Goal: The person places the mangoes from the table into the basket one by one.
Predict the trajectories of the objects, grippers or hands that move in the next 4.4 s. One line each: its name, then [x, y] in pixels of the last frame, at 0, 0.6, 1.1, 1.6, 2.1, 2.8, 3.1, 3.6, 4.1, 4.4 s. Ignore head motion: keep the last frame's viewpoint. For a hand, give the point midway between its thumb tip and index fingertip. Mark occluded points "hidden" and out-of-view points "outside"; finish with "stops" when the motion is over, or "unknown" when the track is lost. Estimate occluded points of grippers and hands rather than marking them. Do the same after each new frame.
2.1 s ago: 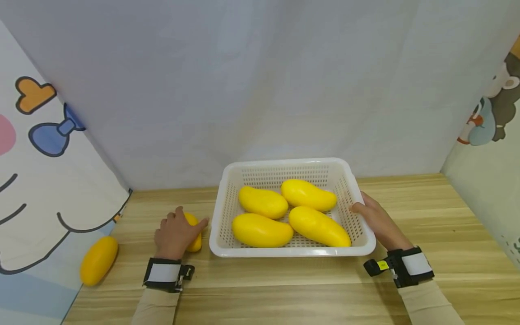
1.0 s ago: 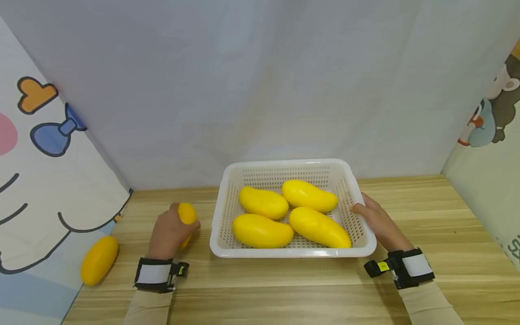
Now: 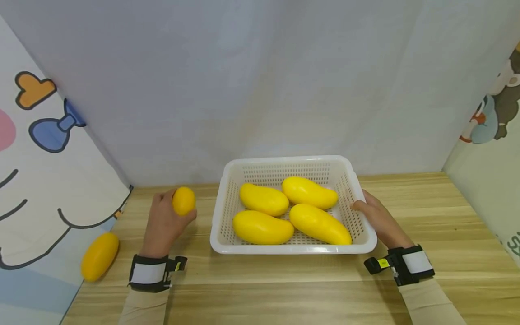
yellow mango: [183, 207] [183, 201] [186, 195] [198, 190] [204, 187] [224, 178] [240, 173] [253, 175] [259, 172] [265, 171]
left hand: [187, 200] [187, 194] [191, 188] [202, 185] [209, 183] [227, 174] [242, 171] [254, 173] [260, 170] [266, 169]

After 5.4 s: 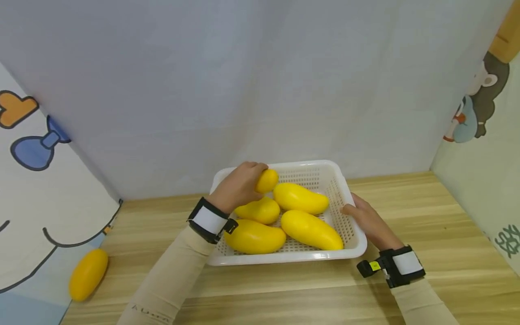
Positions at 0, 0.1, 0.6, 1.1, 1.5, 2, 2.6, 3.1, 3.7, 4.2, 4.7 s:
left hand: [263, 181] [262, 183] [260, 185] [261, 184] [261, 184] [261, 185] [261, 184] [262, 182] [269, 163] [263, 159] [239, 155]

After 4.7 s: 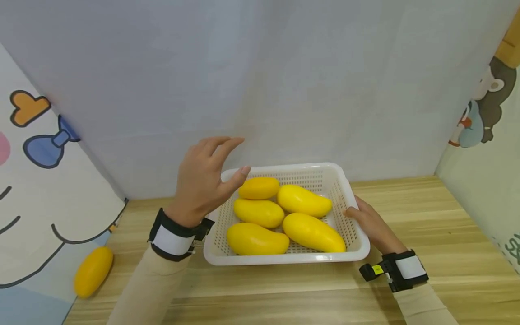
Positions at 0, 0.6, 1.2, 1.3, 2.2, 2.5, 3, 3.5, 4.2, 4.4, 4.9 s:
left hand: [243, 155] [211, 166] [187, 183] [182, 186] [172, 197] [172, 200] [168, 202] [147, 202] [112, 221] [112, 230] [115, 244]

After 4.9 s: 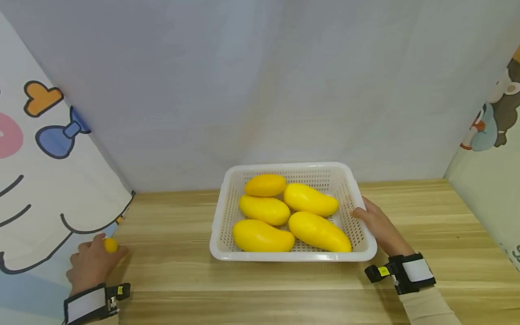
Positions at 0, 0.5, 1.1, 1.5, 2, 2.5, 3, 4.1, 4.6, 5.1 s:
yellow mango: [102, 260] [105, 259] [106, 256] [109, 254] [106, 244] [101, 229] [97, 217] [106, 210] [118, 209] [151, 210]
left hand: [122, 236] [121, 239] [121, 241] [123, 239] [118, 229] [115, 215] [110, 202] [124, 195] [136, 195] [165, 201]

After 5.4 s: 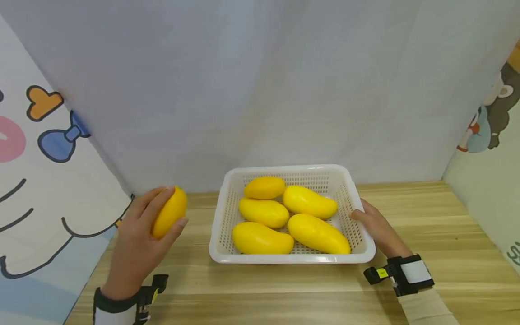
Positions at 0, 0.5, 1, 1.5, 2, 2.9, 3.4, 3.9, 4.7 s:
yellow mango: [169, 213] [190, 209] [207, 206] [225, 206] [240, 197] [276, 189] [286, 193] [290, 200] [291, 203]
left hand: [180, 204] [201, 203] [217, 203] [234, 203] [249, 196] [283, 189] [292, 193] [296, 200] [298, 202]

